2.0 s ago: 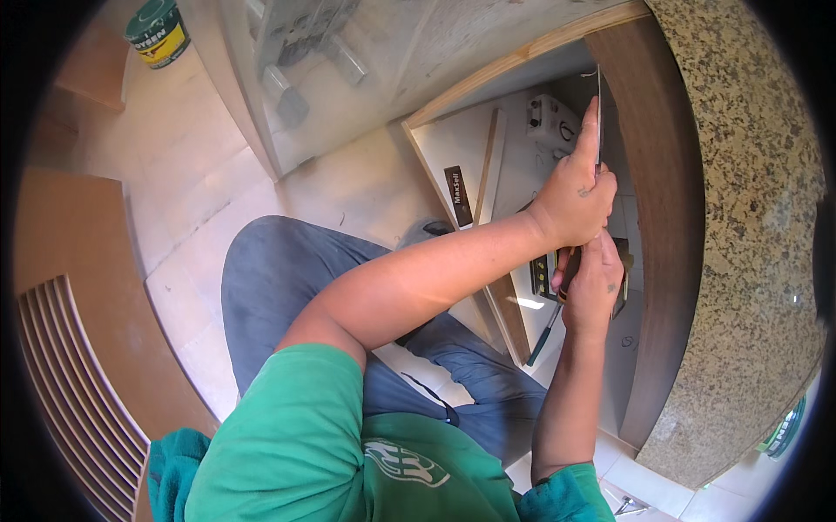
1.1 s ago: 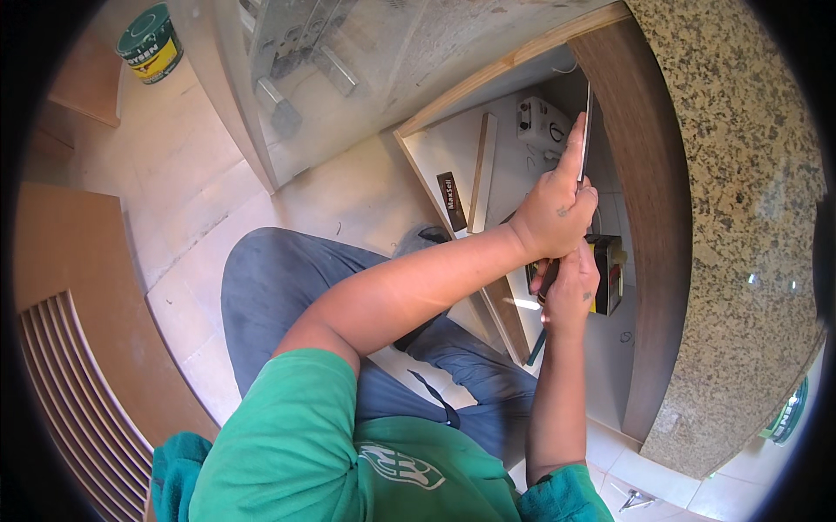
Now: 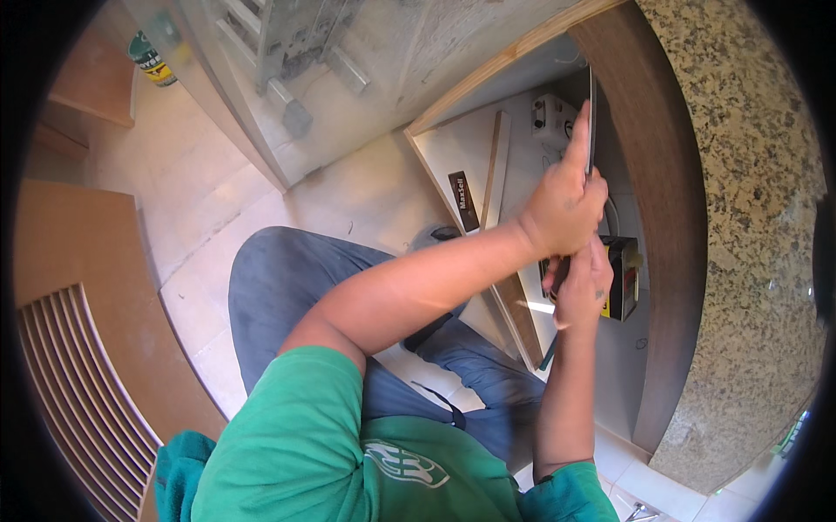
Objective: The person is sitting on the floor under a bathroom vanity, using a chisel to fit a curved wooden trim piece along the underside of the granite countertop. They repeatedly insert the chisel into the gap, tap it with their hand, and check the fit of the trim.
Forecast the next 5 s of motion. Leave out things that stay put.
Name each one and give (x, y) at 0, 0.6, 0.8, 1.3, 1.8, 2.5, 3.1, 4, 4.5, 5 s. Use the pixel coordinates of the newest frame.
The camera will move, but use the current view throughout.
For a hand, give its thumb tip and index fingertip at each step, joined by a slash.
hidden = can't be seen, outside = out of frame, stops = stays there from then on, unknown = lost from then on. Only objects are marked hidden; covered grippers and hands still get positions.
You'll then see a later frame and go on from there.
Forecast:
long metal file with black and yellow handle: (590, 159) (587, 147) (591, 154) (585, 139) (585, 144) (558, 238) (530, 364) (520, 371) (515, 375) (519, 369)
left hand: (596, 187)/(581, 104) (598, 170)/(574, 89) (600, 175)/(577, 93) (596, 164)/(572, 84) (596, 164)/(572, 83) (542, 97)/(507, 59) (525, 38)/(517, 46) (520, 21)/(516, 37) (538, 44)/(527, 60) (532, 29)/(519, 36)
right hand: (584, 230)/(557, 233) (587, 217)/(558, 224) (588, 227)/(559, 227) (587, 210)/(558, 221) (587, 210)/(557, 225) (563, 287)/(537, 291) (527, 399)/(508, 395) unknown

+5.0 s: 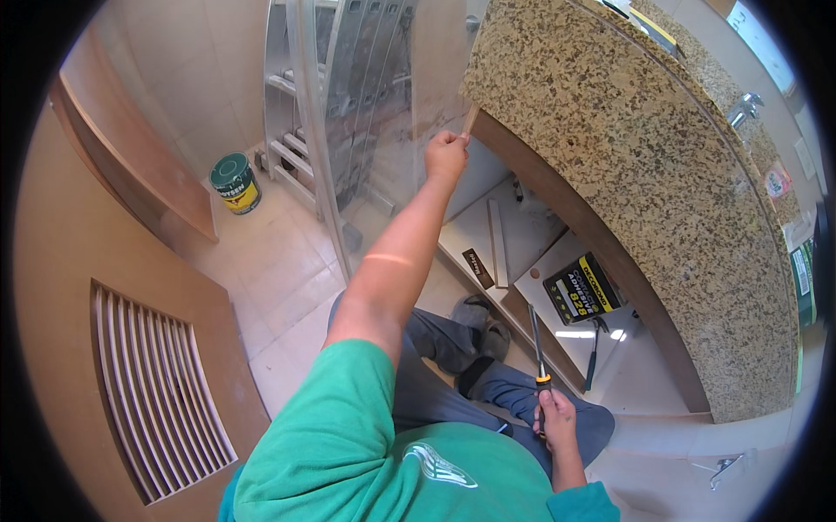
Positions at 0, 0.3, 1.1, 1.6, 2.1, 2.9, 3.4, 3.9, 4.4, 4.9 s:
long metal file with black and yellow handle: (541, 364) (546, 368) (545, 375) (541, 381) (540, 378) (537, 376) (532, 382) (539, 383) stops
left hand: (465, 136)/(459, 144) (457, 149)/(459, 155) (468, 200)/(467, 198) (472, 136)/(475, 134) (480, 145)/(485, 144) (586, 317)/(579, 344) outside outside outside (588, 478)/(574, 492)
right hand: (543, 391)/(536, 400) (548, 396)/(539, 405) (544, 400)/(534, 408) (542, 404)/(532, 412) (541, 403)/(530, 410) (537, 403)/(526, 409) (530, 407)/(523, 420) (536, 408)/(525, 415) (536, 405)/(526, 410) (538, 413)/(534, 417)

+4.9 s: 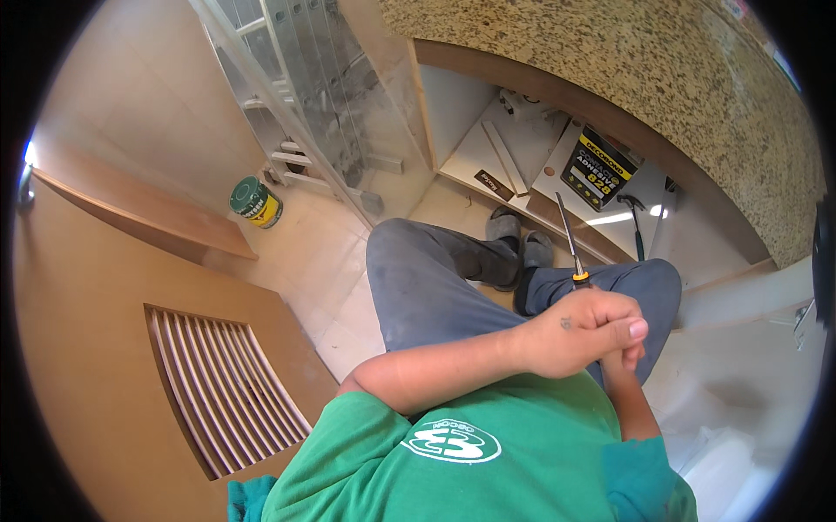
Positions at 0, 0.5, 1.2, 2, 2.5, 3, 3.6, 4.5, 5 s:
long metal file with black and yellow handle: (576, 261) (597, 232) (550, 151) (547, 132) (543, 125) (536, 116) (520, 102) (524, 101) (518, 97)
left hand: (638, 329)/(630, 356) (520, 209)/(529, 220) (519, 138)/(535, 140) (539, 126)/(527, 114) (531, 121)/(532, 111) (526, 114)/(535, 108) (511, 101)/(539, 112) (512, 101)/(538, 114) (506, 97)/(534, 109)
right hand: (584, 294)/(584, 301) (601, 265)/(595, 269) (563, 174)/(568, 187) (564, 169)/(562, 167) (567, 159)/(562, 165) (560, 151)/(557, 162) (558, 148)/(562, 168) (562, 148)/(562, 167) (559, 142)/(560, 161)

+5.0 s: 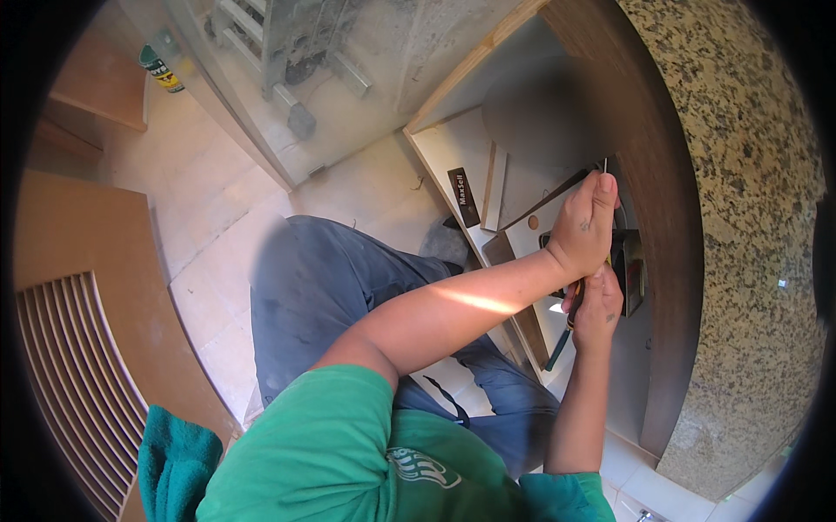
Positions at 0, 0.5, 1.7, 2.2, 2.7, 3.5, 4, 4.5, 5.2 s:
long metal file with black and yellow handle: (605, 171) (610, 178) (604, 199) (603, 175) (601, 176) (588, 139) (603, 245) (613, 273) (608, 273)
left hand: (605, 175)/(609, 204) (606, 175)/(611, 204) (603, 205)/(611, 229) (604, 184)/(606, 215) (601, 179)/(606, 211) (587, 148)/(599, 185) (594, 180)/(607, 199) (583, 100)/(588, 104) (523, 112)/(542, 126)
right hand: (598, 262)/(576, 274) (600, 264)/(578, 276) (601, 268)/(576, 281) (604, 259)/(573, 268) (603, 250)/(573, 262) (598, 221)/(568, 239) (594, 284)/(576, 291) (593, 315)/(578, 315) (590, 312)/(577, 309)

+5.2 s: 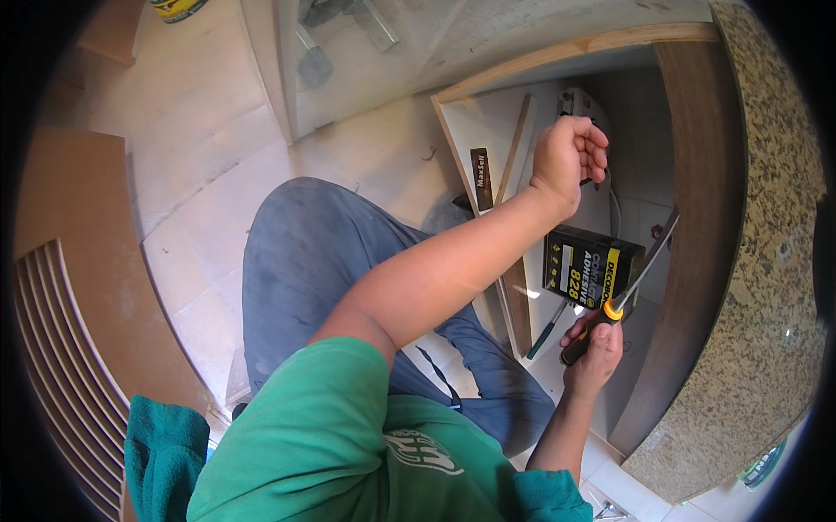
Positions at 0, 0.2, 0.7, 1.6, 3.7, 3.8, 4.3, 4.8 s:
long metal file with black and yellow handle: (626, 291) (625, 291) (623, 293) hidden (634, 261) (635, 261) (628, 265) (630, 271)
left hand: (584, 119)/(598, 138) (613, 140)/(618, 139) (665, 103)/(674, 70) (663, 154)/(671, 142) (661, 200)/(671, 209) (660, 201)/(670, 212) (664, 217)/(670, 226) (663, 206)/(672, 218)

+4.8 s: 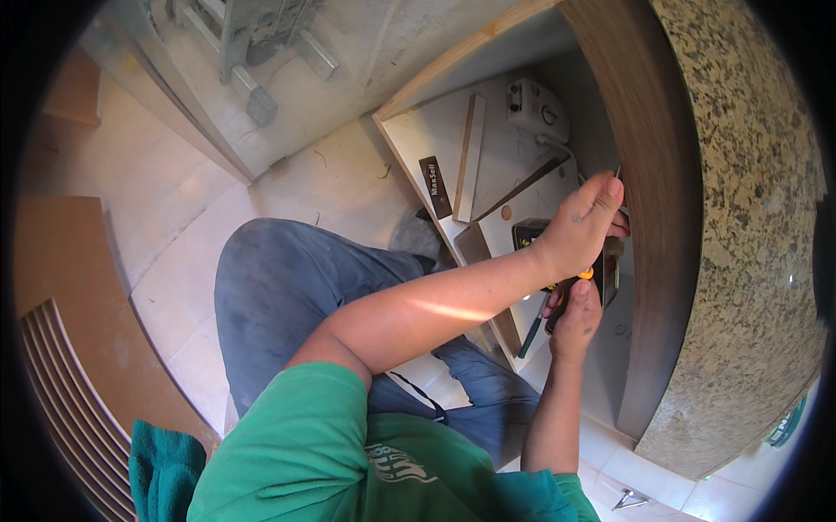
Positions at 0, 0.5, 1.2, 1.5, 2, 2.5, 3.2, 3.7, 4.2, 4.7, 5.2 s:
long metal file with black and yellow handle: (594, 253) (599, 222) (601, 214) (603, 207) (599, 179) (604, 200) (608, 218) (605, 191) (606, 207) (604, 171) (604, 180)
left hand: (614, 177)/(631, 189) (603, 230)/(604, 251) (607, 218)/(603, 242) (609, 214)/(603, 241) (602, 190)/(601, 222) (607, 205)/(603, 235) (609, 226)/(601, 245) (606, 199)/(599, 226) (609, 215)/(601, 236) (604, 177)/(603, 214) (603, 188)/(601, 220)
right hand: (586, 280)/(561, 288) (579, 297)/(553, 302) (581, 288)/(557, 286) (583, 287)/(558, 281) (584, 272)/(557, 271) (582, 284)/(556, 283) (577, 292)/(551, 289) (580, 277)/(552, 275) (578, 280)/(553, 276) (585, 263)/(557, 269) (585, 270)/(554, 276)

